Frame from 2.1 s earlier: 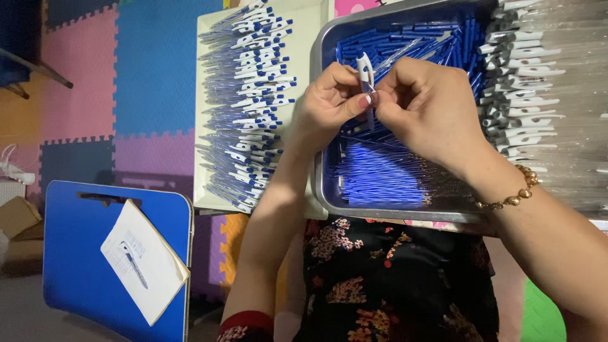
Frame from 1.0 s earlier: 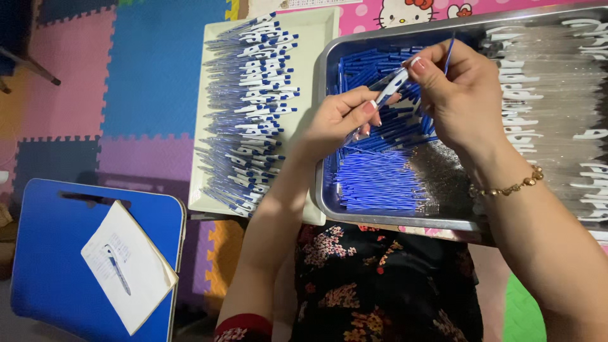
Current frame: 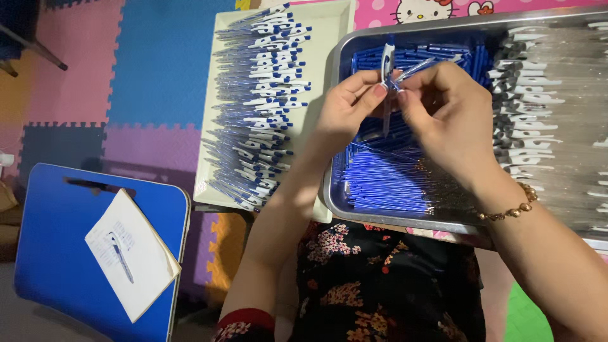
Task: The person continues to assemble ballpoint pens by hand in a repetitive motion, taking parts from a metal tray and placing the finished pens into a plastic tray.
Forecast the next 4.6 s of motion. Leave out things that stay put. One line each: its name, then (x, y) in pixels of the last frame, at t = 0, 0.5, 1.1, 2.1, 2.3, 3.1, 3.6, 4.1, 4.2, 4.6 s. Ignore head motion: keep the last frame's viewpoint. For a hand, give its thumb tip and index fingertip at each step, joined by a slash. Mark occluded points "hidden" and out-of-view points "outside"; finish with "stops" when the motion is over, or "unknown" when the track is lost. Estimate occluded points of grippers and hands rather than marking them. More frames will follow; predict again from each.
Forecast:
clear pen with white clip: (388, 87) (390, 87) (389, 89) (390, 91) (353, 67) hidden hidden hidden hidden hidden
clear pen with white clip: (414, 69) (414, 69) (414, 69) (414, 69) (414, 69) (414, 69) (414, 69) (402, 74) (405, 74) (437, 53)
left hand: (385, 89)/(398, 76) (387, 94)/(394, 78) (385, 96)/(390, 81) (386, 92)/(390, 82) (350, 74)/(362, 59) (243, 67)/(241, 43) (277, 73)/(275, 74) (362, 85)/(377, 77) (359, 91)/(375, 79) (388, 68)/(388, 52)
right hand: (403, 90)/(409, 93) (399, 97)/(403, 101) (398, 97)/(402, 102) (401, 93)/(403, 90) (418, 83)/(423, 88) (435, 69)/(437, 71) (466, 44)/(474, 48) (463, 54)/(457, 46) (465, 51)/(461, 44) (435, 106)/(433, 110)

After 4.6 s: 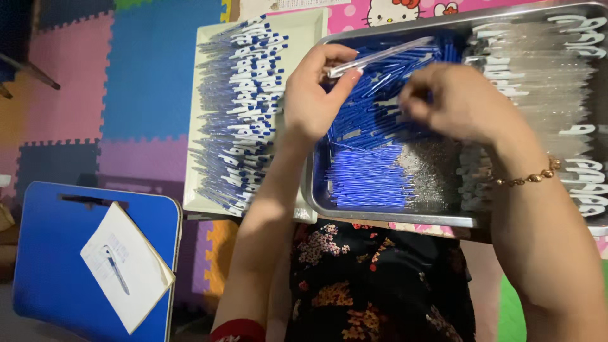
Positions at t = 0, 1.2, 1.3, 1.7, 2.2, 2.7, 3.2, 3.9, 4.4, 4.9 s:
clear pen with white clip: (378, 57) (350, 109) (350, 109) (356, 118) (352, 113) (345, 111) (318, 98) (332, 97) (319, 95) (324, 101)
thin blue ink refill: hidden (440, 97) (442, 100) (443, 69) (444, 64) hidden hidden hidden hidden hidden
left hand: (356, 71)/(355, 56) (371, 108)/(389, 90) (372, 107)/(388, 90) (376, 114)/(391, 104) (372, 109)/(385, 95) (368, 105)/(380, 88) (338, 82)/(350, 64) (345, 84)/(352, 66) (338, 82)/(344, 62) (343, 85)/(349, 66)
right hand: (407, 105)/(406, 108) (421, 118)/(430, 120) (423, 122)/(428, 124) (405, 81)/(408, 87) (405, 69)/(413, 80) (389, 76)/(402, 77) (371, 158)/(382, 154) (554, 125)/(556, 104) (383, 116)/(395, 111) (377, 123)/(387, 108)

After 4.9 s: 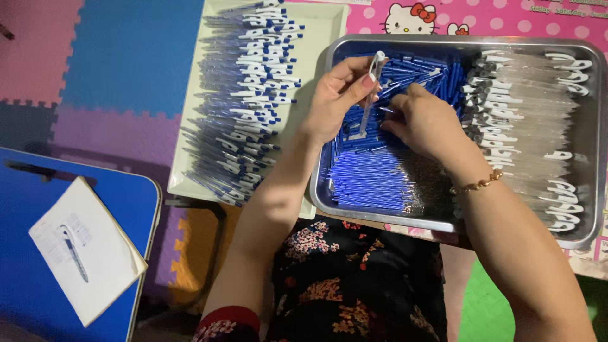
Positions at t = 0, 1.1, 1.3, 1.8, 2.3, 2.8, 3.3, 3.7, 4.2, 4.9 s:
clear pen with white clip: (371, 92) (374, 96) (375, 96) (377, 98) (378, 103) (378, 103) (381, 104) (380, 102) (363, 85) (385, 110)
thin blue ink refill: hidden (425, 90) (429, 89) (422, 83) (416, 90) hidden hidden hidden (386, 150) (433, 126)
left hand: (371, 81)/(379, 64) (375, 82)/(382, 65) (375, 81)/(384, 65) (383, 91)/(391, 72) (387, 93)/(393, 75) (389, 93)/(394, 76) (390, 97)/(397, 81) (388, 97)/(396, 79) (363, 75)/(370, 56) (392, 107)/(399, 89)
right hand: (385, 126)/(396, 113) (404, 100)/(407, 92) (403, 99)/(402, 87) (407, 92)/(407, 72) (404, 109)/(410, 98) (406, 100)/(413, 84) (438, 62)/(429, 64) (446, 67)/(438, 64) (374, 166)/(379, 157) (446, 70)/(468, 66)

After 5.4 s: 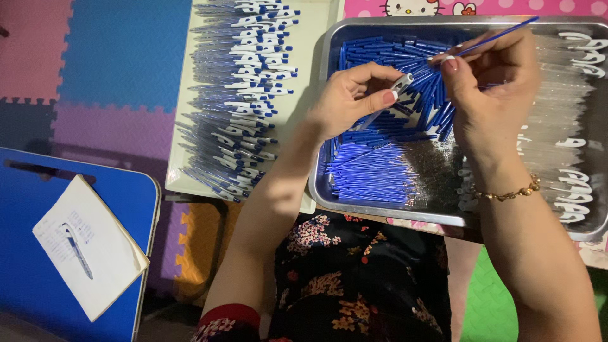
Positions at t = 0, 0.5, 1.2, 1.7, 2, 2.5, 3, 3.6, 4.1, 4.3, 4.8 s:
clear pen with white clip: (387, 101) (381, 94) (387, 98) (389, 101) (390, 104) (388, 102) (402, 93) (400, 96) (402, 89) (364, 68) hidden
thin blue ink refill: (494, 85) (497, 79) (500, 70) (488, 74) (481, 76) (470, 80) (496, 69) (494, 71) (446, 92) (432, 98) (404, 111)
blue pen plunger: hidden hidden (447, 49) (445, 53) (431, 68) (425, 71) (444, 55) (442, 56) (445, 48) hidden hidden
left hand: (394, 97)/(403, 77) (388, 89)/(396, 70) (394, 99)/(406, 72) (396, 104)/(409, 78) (398, 110)/(412, 80) (400, 103)/(410, 74) (395, 106)/(409, 93) (396, 109)/(408, 96) (394, 102)/(407, 90) (345, 79)/(363, 66) (225, 92)/(228, 75)
right hand: (447, 53)/(474, 52) (409, 81)/(411, 82) (447, 52)/(472, 28) (438, 49)/(470, 40) (436, 51)/(458, 54) (422, 64)/(445, 64) (446, 49)/(455, 60) (443, 52)/(446, 62) (453, 40)/(455, 55) (441, 48)/(447, 57) (397, 118)/(402, 110)

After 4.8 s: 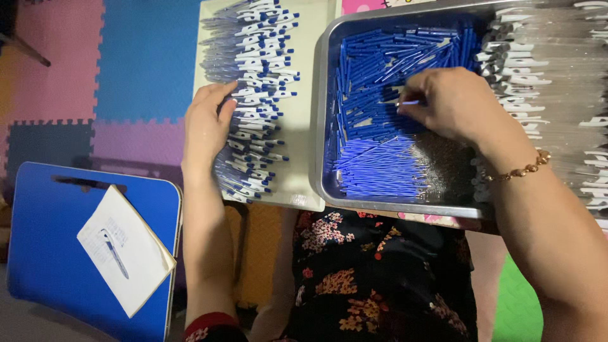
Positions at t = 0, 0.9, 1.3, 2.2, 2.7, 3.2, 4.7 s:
thin blue ink refill: (410, 103) (431, 106) (453, 86) (501, 39) hidden hidden (494, 33)
thin blue ink refill: hidden (380, 109) (454, 26) (461, 23) hidden hidden (474, 6)
bunch of clear pen barrels: hidden hidden hidden hidden hidden (595, 127) (400, 51)
left hand: (232, 100)/(235, 82) (366, 116)/(367, 117) (434, 145)/(438, 135) (426, 130)/(426, 127) (530, 158)/(545, 119) (563, 120)/(566, 118) (394, 72)/(390, 61)
right hand: (403, 111)/(408, 102) (406, 127)/(395, 112) (435, 64)/(450, 57) (447, 52)/(462, 50) unknown

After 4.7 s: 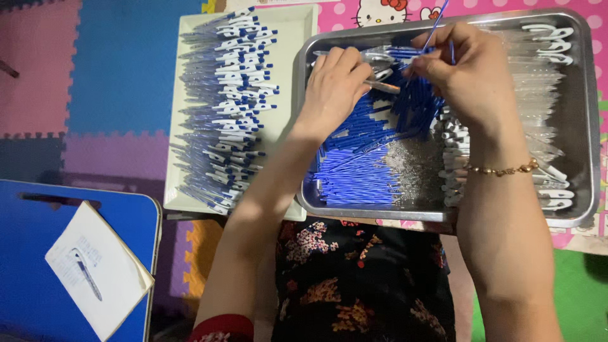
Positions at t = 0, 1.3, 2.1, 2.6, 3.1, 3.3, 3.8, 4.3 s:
thin blue ink refill: (452, 52) (402, 125) (454, 74) (458, 58) (401, 86) (422, 81) (493, 62) (480, 72)
bunch of clear pen barrels: (371, 66) (336, 69) stops
clear pen with white clip: hidden (365, 86) (371, 107) (369, 101) (350, 80) (329, 71) (360, 91) (362, 92)
thin blue ink refill: hidden (356, 142) (356, 142) (356, 142) (356, 142) (371, 120) (428, 40) (424, 41)
left hand: (368, 86)/(364, 76) (360, 95)/(369, 79) (369, 110)/(381, 98) (367, 107)/(378, 92) (349, 89)/(364, 73) (327, 75)/(343, 57) (355, 97)/(376, 88) (356, 97)/(378, 89)
right hand: (422, 62)/(421, 49) (403, 143)/(413, 140) (418, 87)/(418, 92) (402, 64)/(413, 68) (366, 104)/(375, 100) (346, 133)/(361, 125) (454, 18)/outside (440, 24)/outside

